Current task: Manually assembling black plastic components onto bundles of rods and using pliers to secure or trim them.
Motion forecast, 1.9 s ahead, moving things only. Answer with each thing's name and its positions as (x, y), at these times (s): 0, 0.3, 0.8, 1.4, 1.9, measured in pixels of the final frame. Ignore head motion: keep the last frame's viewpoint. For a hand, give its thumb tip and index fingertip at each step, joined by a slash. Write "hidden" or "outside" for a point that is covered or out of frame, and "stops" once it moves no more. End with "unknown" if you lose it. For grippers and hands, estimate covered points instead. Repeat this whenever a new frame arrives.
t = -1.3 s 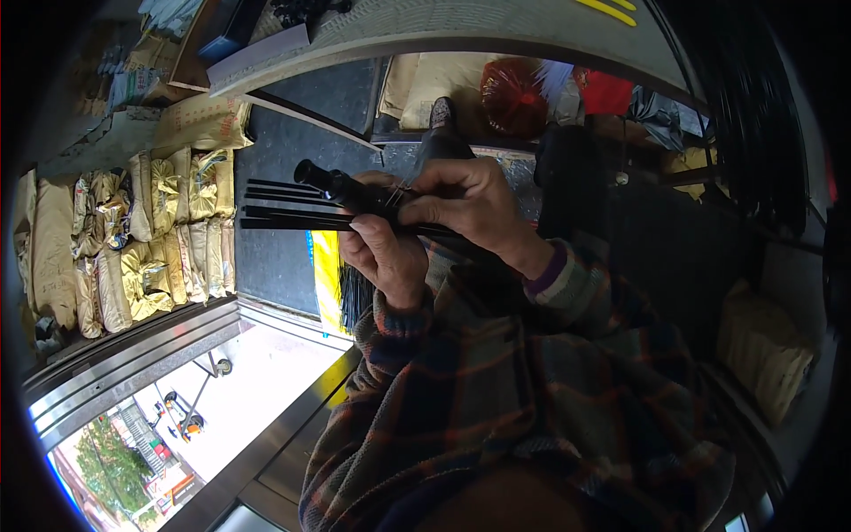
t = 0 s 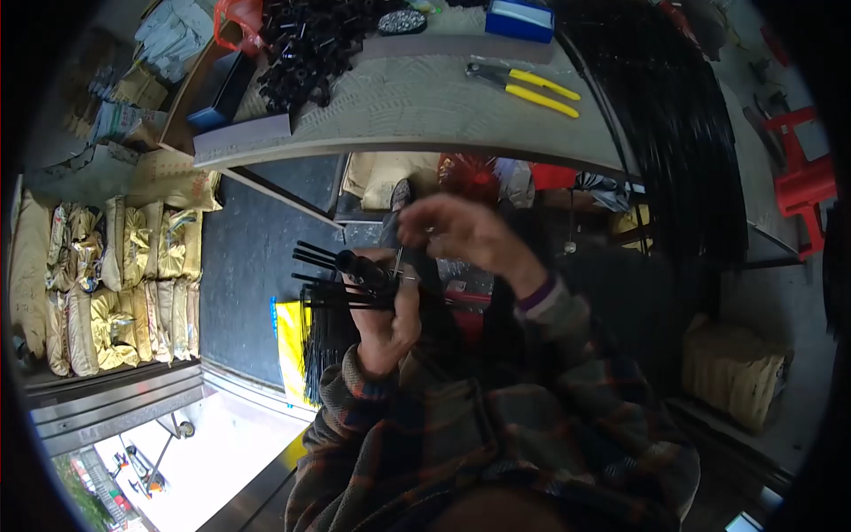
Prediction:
black rod bundle with plastic hub: (364, 275) (435, 256) (392, 278) (407, 310) (407, 296)
yellow-handled pliers: (519, 84) (521, 82) (487, 237) (500, 292) (493, 293)
left hand: (412, 276)/(403, 255) (463, 272)/(458, 269) (417, 274)/(410, 267) (439, 304)/(422, 292) (439, 296)/(421, 286)
right hand: (436, 236)/(422, 197) (517, 95)/(533, 84) (505, 260)/(491, 236) (537, 284)/(527, 254) (499, 273)/(505, 276)

